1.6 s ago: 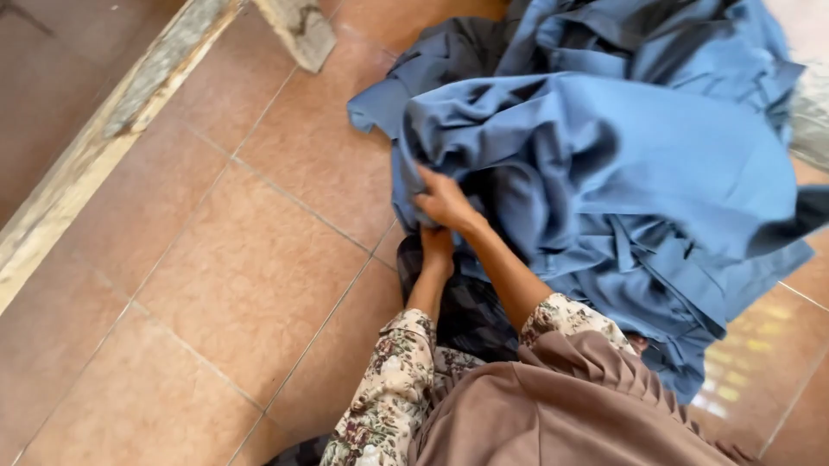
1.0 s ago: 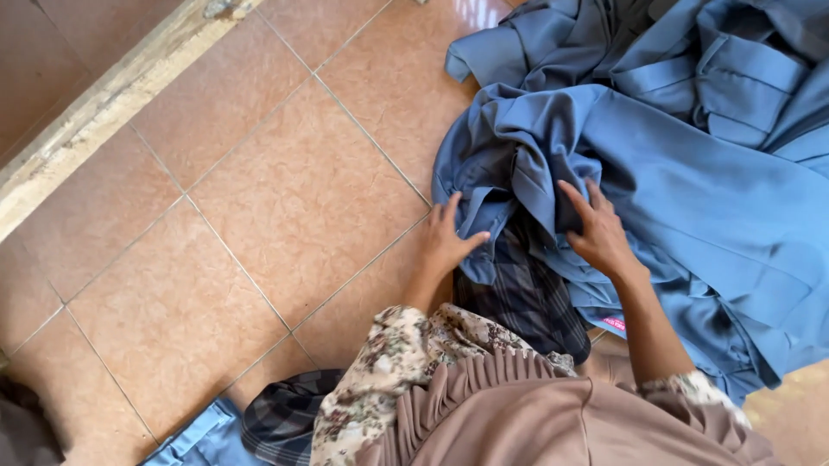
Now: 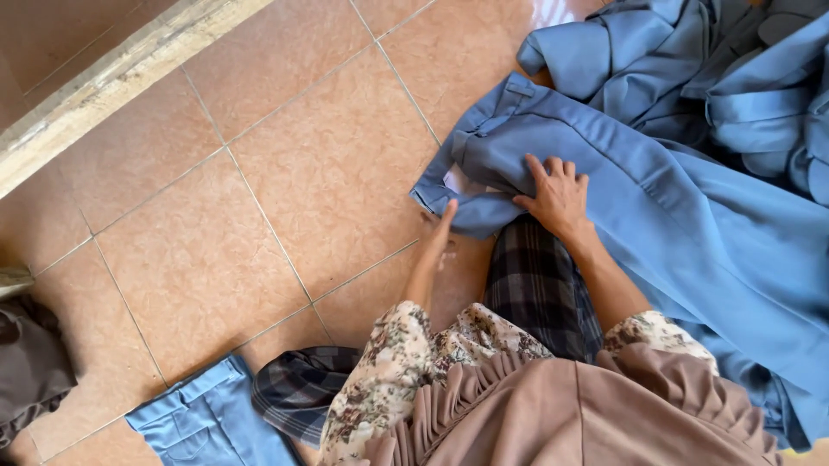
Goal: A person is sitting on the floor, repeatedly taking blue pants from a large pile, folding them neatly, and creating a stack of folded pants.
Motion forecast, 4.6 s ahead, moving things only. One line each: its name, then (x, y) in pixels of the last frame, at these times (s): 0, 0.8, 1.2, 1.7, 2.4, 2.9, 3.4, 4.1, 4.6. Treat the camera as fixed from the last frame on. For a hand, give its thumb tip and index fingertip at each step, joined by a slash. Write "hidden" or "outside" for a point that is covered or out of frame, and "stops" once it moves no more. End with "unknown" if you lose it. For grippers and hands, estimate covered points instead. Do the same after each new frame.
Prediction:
blue pants: (674, 233) (629, 213) (642, 213) (614, 185) (516, 200) (420, 188) (326, 145) (367, 211) (337, 234)
left hand: (459, 202)/(422, 213) (433, 179)/(421, 204) (437, 166)/(431, 184) (396, 40)/(405, 60) (248, 130)/(260, 144) (169, 207)/(187, 215) (124, 208)/(138, 200) (296, 310)/(290, 293) (236, 309)/(272, 303)
right hand: (516, 200)/(529, 159) (463, 225)/(456, 226) (524, 238)/(527, 243) (562, 183)/(559, 176) (430, 229)/(455, 217) (414, 213)/(418, 213) (434, 97)/(422, 88) (354, 265)/(357, 267) (420, 257)/(415, 257)

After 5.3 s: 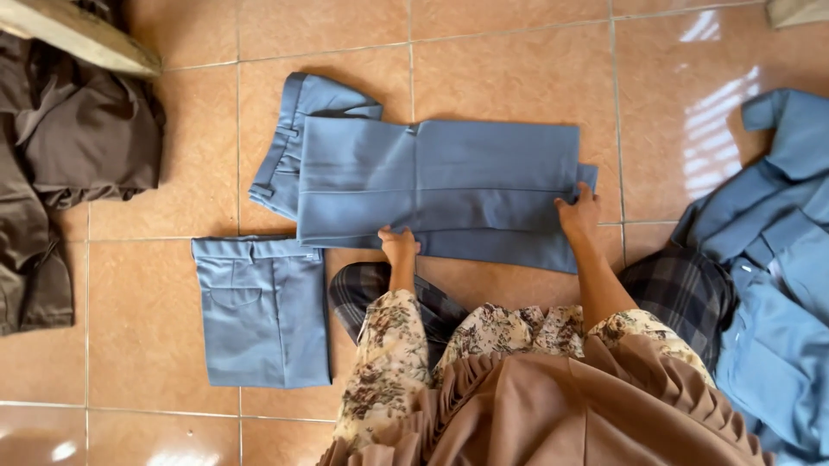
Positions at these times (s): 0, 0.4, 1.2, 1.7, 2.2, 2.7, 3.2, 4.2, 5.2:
blue pants: (427, 181) (425, 182) (423, 192) (438, 188) (559, 189) (471, 172) (464, 176) (488, 193) (481, 215)
left hand: (408, 231)/(390, 230) (398, 226)/(376, 231) (413, 241)/(391, 239) (447, 224)/(439, 207) (615, 258)/(619, 231) (475, 203)/(472, 214) (458, 230)/(443, 210) (401, 213)/(407, 235) (451, 255)/(433, 246)
right hand: (555, 201)/(580, 184) (541, 178)/(562, 161) (561, 235)/(594, 229) (589, 211)/(598, 189) (730, 188)/(743, 156) (532, 203)/(541, 183) (603, 225)/(622, 218) (461, 230)/(464, 202) (513, 281)/(519, 237)

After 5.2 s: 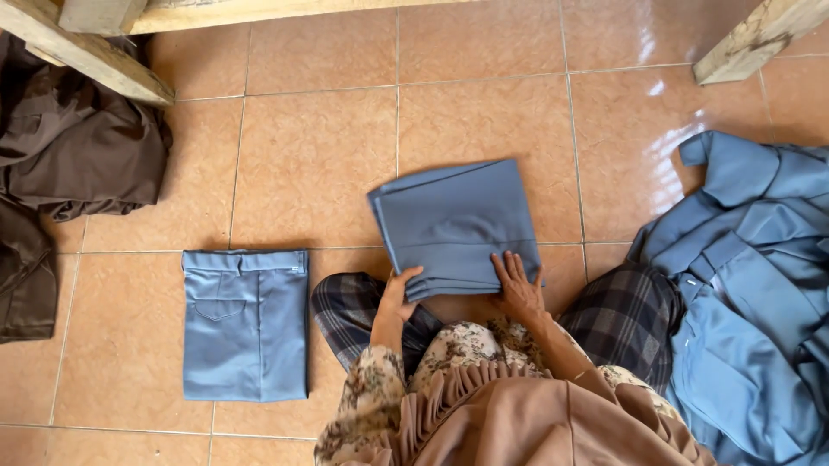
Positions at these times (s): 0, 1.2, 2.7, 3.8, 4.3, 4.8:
blue pants: (456, 229) (460, 202) (246, 326) (235, 322) stops
left hand: (427, 263)/(412, 258) (451, 255)/(426, 256) (267, 395)/(252, 404) (297, 265)/(263, 255) (364, 229)/(335, 209) (479, 207)/(465, 176)
right hand: (487, 295)/(492, 253) (486, 261)/(486, 261) (279, 272)/(282, 244) (328, 258)/(320, 228) (405, 227)/(406, 194) (516, 215)/(539, 188)

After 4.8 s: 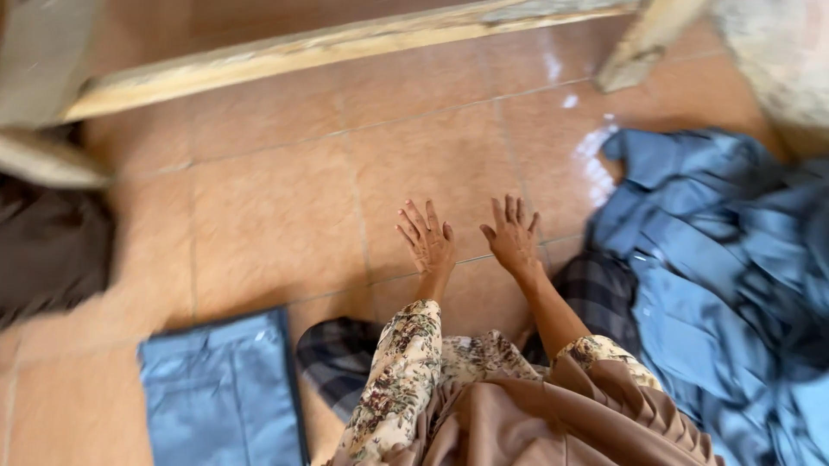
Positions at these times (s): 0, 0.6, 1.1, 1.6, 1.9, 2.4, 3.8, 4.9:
blue pants: hidden outside outside outside outside outside (652, 290) (447, 243)
left hand: (445, 226)/(427, 200) (706, 296)/(732, 267) (706, 295)/(715, 271) (766, 307)/(775, 260) (686, 348)/(722, 315) (660, 241)/(642, 227) (465, 181)/(451, 166) (320, 262)/(352, 298)
right hand: (480, 226)/(495, 198) (725, 300)/(769, 291) outside (660, 363)/(689, 341) (801, 429)/(802, 418) (817, 254)/outside (530, 264)/(525, 258) (372, 279)/(377, 280)

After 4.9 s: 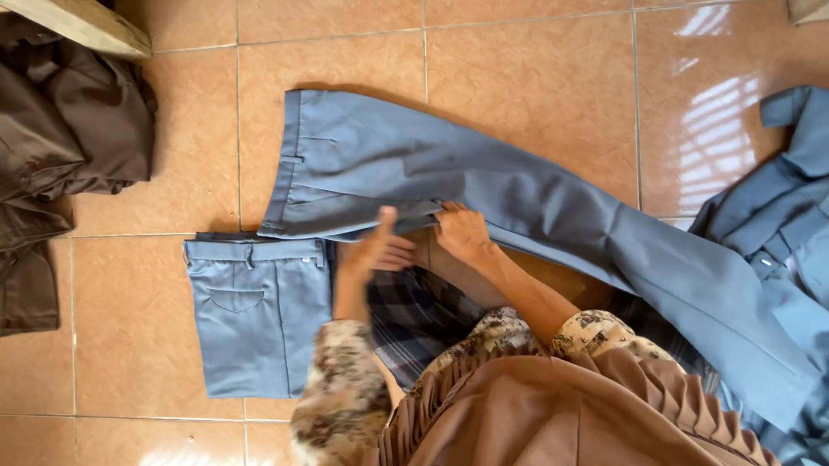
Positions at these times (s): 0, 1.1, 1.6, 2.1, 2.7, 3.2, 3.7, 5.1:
blue pants: (531, 201) (459, 164) (419, 209) (416, 209) (420, 208) (418, 213) (468, 205) (437, 188)
left hand: (389, 205)/(413, 245) (253, 151)/(278, 138) (279, 229)/(282, 220) (423, 257)/(427, 245) (412, 258)/(414, 258) (417, 256)/(412, 240) (483, 239)/(465, 215) (437, 233)/(427, 207)
right hand: (435, 223)/(439, 224) (643, 174)/(626, 165) (562, 256)/(562, 251) (558, 233)/(582, 225) (566, 257)/(577, 263) (551, 259)/(574, 258) (643, 219)/(643, 199) (578, 228)/(595, 218)

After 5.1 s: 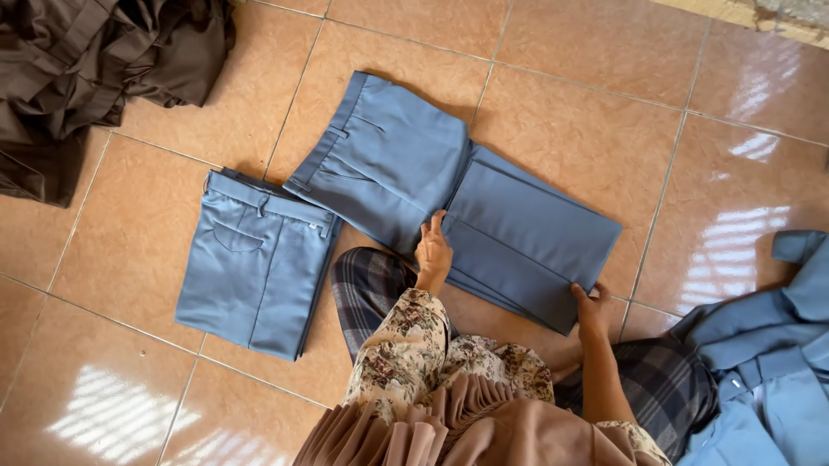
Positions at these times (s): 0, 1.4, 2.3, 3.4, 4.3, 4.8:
blue pants: (456, 201) (543, 225) (457, 236) (533, 231) (235, 266) (256, 264)
left hand: (442, 242)/(442, 214) (453, 226)/(447, 220) (428, 240)/(414, 217) (498, 271)/(478, 256) (227, 345)/(214, 338) (246, 339)/(230, 337)
right hand: (573, 283)/(593, 280) (517, 301)/(540, 272) (490, 317)/(489, 281) (578, 268)/(571, 269) (306, 190)/(314, 169) (326, 216)/(332, 195)

